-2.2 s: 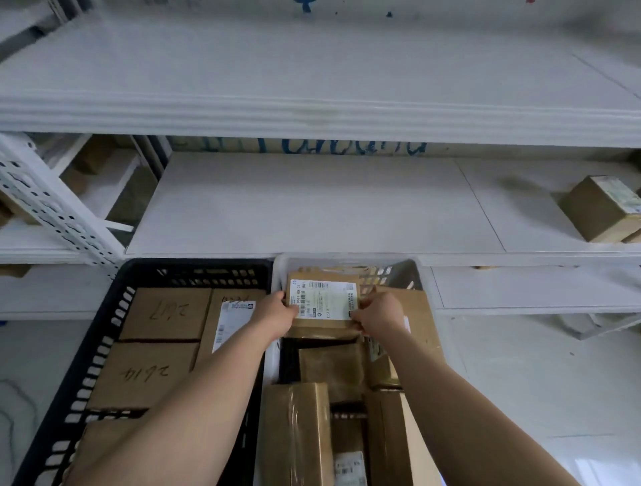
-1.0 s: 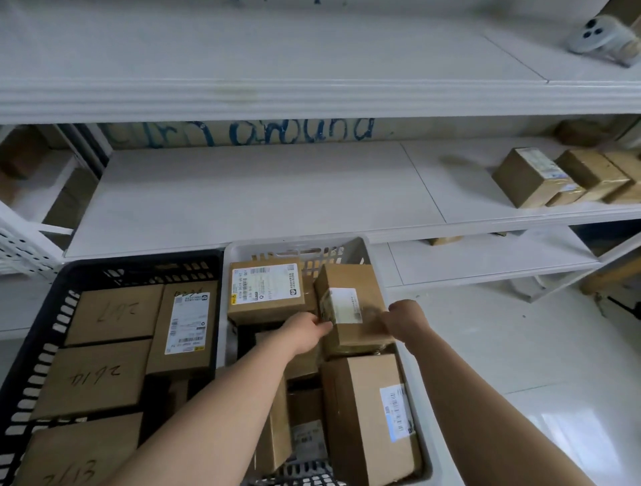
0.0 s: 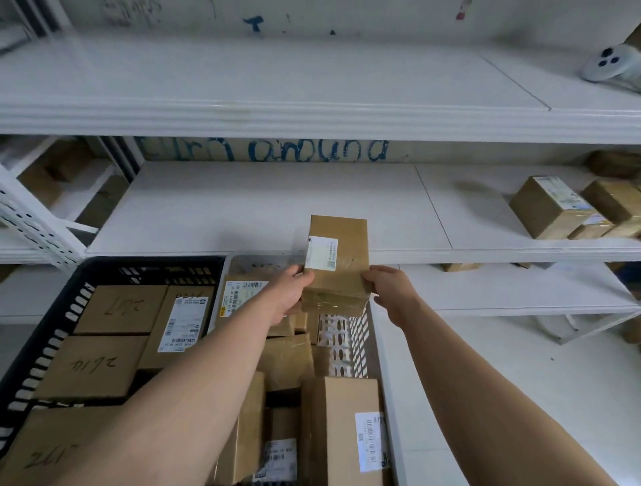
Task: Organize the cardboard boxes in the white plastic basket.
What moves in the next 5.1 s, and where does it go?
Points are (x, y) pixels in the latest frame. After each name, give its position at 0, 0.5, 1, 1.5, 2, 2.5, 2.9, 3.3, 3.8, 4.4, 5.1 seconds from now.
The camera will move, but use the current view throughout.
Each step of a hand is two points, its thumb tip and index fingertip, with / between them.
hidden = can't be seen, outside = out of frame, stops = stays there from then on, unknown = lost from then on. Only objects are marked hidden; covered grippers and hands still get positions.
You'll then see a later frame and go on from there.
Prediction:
small cardboard box with yellow-cornered label: (243, 301) (243, 301) (247, 300) (269, 275) (321, 288) (323, 296) (323, 303) (328, 305) (329, 298) (331, 302) (332, 306)
cardboard box with wraparound label and pen mark: (337, 263) (309, 257) (211, 255) (212, 248) (262, 260) (264, 259) (261, 254) stops
left hand: (315, 273)/(314, 269) (302, 256)/(283, 261) (194, 265)/(180, 258) (192, 258)/(189, 256) (245, 266)/(244, 263) (248, 269)/(243, 256) (244, 267)/(241, 255) (246, 266)/(245, 256) (247, 266)/(244, 256) (248, 264)/(244, 256) (242, 268)/(240, 259)
right hand: (363, 278)/(359, 275) (340, 266)/(331, 265) (264, 316)/(271, 268) (274, 300)/(312, 265) (308, 309)/(354, 301) (311, 317)/(350, 315) (316, 324)/(352, 325) (321, 326)/(332, 334) (316, 322)/(329, 326) (306, 328)/(335, 329) (304, 331)/(337, 333)

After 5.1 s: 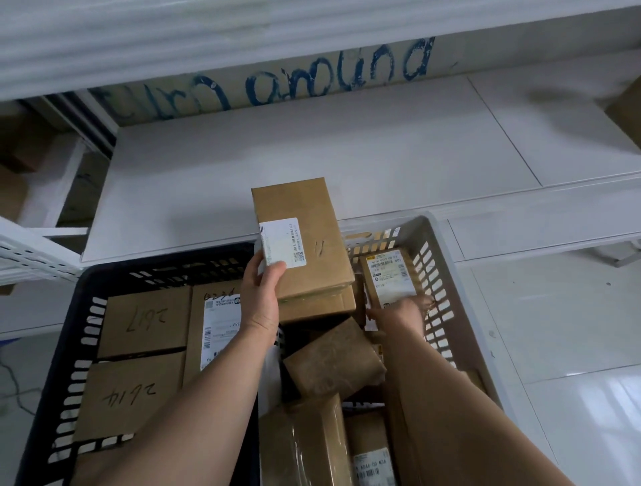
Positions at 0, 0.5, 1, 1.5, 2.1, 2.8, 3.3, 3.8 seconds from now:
small cardboard box with yellow-cornered label: (391, 281) (386, 295) (394, 282) (394, 282) (394, 282) hidden hidden hidden
cardboard box with wraparound label and pen mark: (301, 238) (297, 238) (246, 245) (269, 255) (283, 256) (294, 252) (309, 261) (339, 288)
small cardboard box with blue-edged label: (319, 304) (319, 304) (310, 296) (362, 294) (365, 291) (396, 283) (400, 278) (405, 277)
left hand: (285, 264)/(277, 248) (280, 262)/(273, 247) (228, 273)/(224, 259) (252, 277)/(242, 261) (267, 277)/(251, 264) (277, 272)/(265, 259) (294, 285)/(274, 261) (318, 301)/(305, 266)
right hand: (362, 314)/(399, 309) (379, 315)/(392, 300) (332, 317)/(337, 257) (366, 306)/(393, 285) (372, 304)/(390, 297) (376, 313)/(408, 283) (388, 290)/(405, 274) (370, 256)/(377, 249)

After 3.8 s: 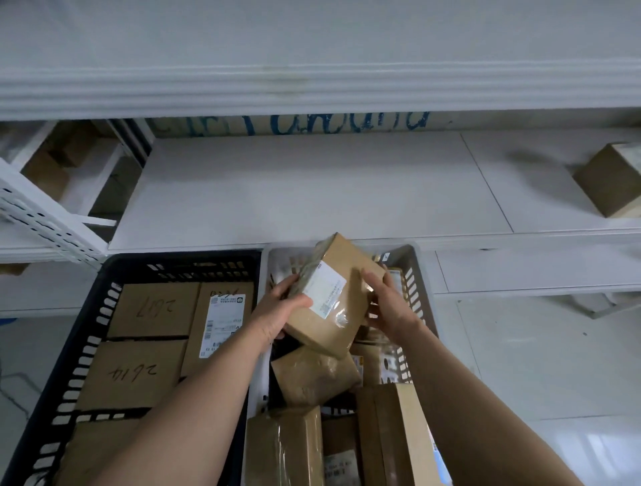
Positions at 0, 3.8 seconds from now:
worn cardboard box with large white label: (314, 375) (316, 351)
left hand: (313, 301)/(305, 274) (289, 352)/(286, 354)
right hand: (360, 271)/(367, 267) (372, 347)/(370, 348)

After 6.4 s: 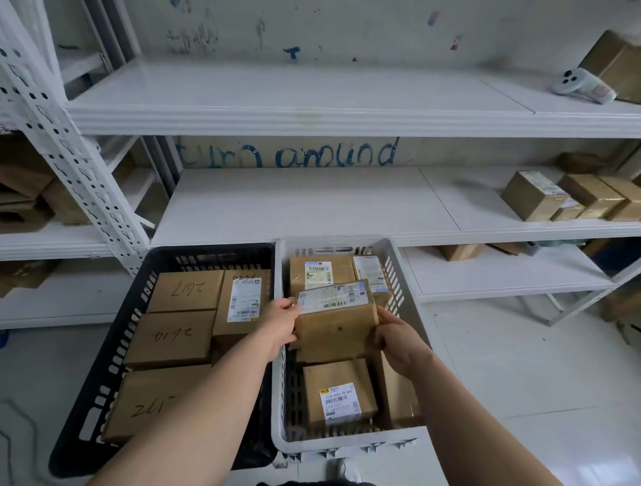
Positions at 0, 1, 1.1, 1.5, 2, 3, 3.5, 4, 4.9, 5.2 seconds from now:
glossy taped cardboard box: (337, 321) (373, 299) (370, 300) (376, 304) (373, 310) stops
long cardboard box with center seam: (400, 393) (400, 393) (400, 393) (400, 393) (400, 393) (400, 393) (400, 393) (404, 382) (390, 371) (390, 378)
flat cardboard box with white and yellow label: (340, 393) (340, 393) (340, 393) (340, 393) (340, 393) (331, 392) (326, 392) stops
left hand: (299, 307)/(297, 302) (340, 295)/(340, 294) (340, 296)/(337, 294) (347, 305)/(346, 301) (348, 315)/(345, 310) unknown
right hand: (379, 343)/(360, 309) (398, 282)/(390, 289) (396, 286)/(388, 291) (409, 306)/(399, 301) (396, 319)/(396, 319) unknown

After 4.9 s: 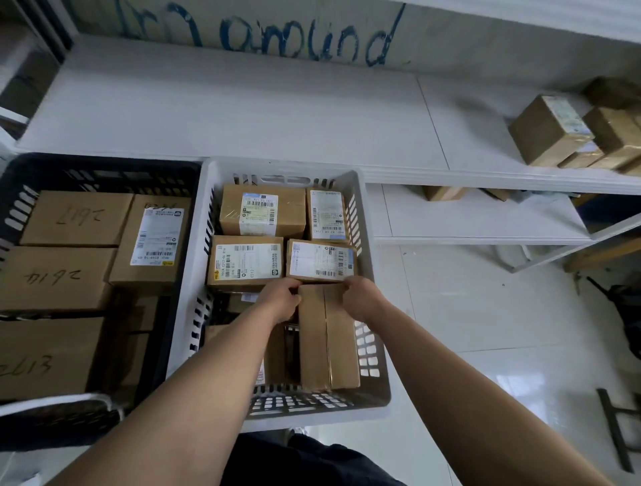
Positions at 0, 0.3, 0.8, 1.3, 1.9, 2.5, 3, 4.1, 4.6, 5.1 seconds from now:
long cardboard box with center seam: (329, 337) (325, 349) (293, 307) (250, 238) (272, 271) (331, 332) (329, 342) (333, 352) (324, 342) (322, 341)
flat cardboard box with white and yellow label: (260, 356) (260, 356) (260, 356) (260, 356) (260, 356) (260, 356) (260, 356) (260, 356) (260, 356) (248, 354)
left hand: (300, 295)/(301, 282) (306, 294)/(298, 295) (260, 237)/(257, 258) (223, 213)/(228, 230) (253, 246)/(260, 265) (302, 302)/(314, 320) (300, 321)/(302, 324) (304, 329)/(295, 325) (298, 323)/(292, 316) (246, 327)/(250, 320)
right hand: (351, 295)/(342, 291) (347, 292)/(345, 293) (314, 245)/(321, 257) (276, 224)/(285, 237) (297, 269)/(292, 265) (341, 330)/(343, 315) (352, 328)/(357, 308) (350, 343)/(351, 336) (346, 337)/(345, 334) (339, 332)/(343, 322)

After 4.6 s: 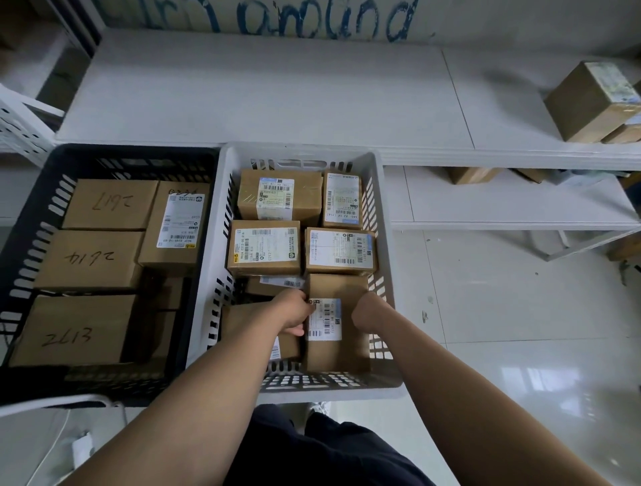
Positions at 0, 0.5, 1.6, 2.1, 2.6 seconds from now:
long cardboard box with center seam: (338, 324) (336, 323) (346, 337) stops
flat cardboard box with white and yellow label: (260, 332) (264, 332) (274, 346) stops
left hand: (313, 305)/(307, 298) (262, 307)/(267, 301) (271, 315)/(261, 310) (271, 313)/(260, 308) (290, 290)/(284, 284)
right hand: (360, 319)/(359, 317) (353, 315)/(358, 305) (334, 303)/(315, 275) (346, 288)/(343, 280) (368, 284)/(353, 273)

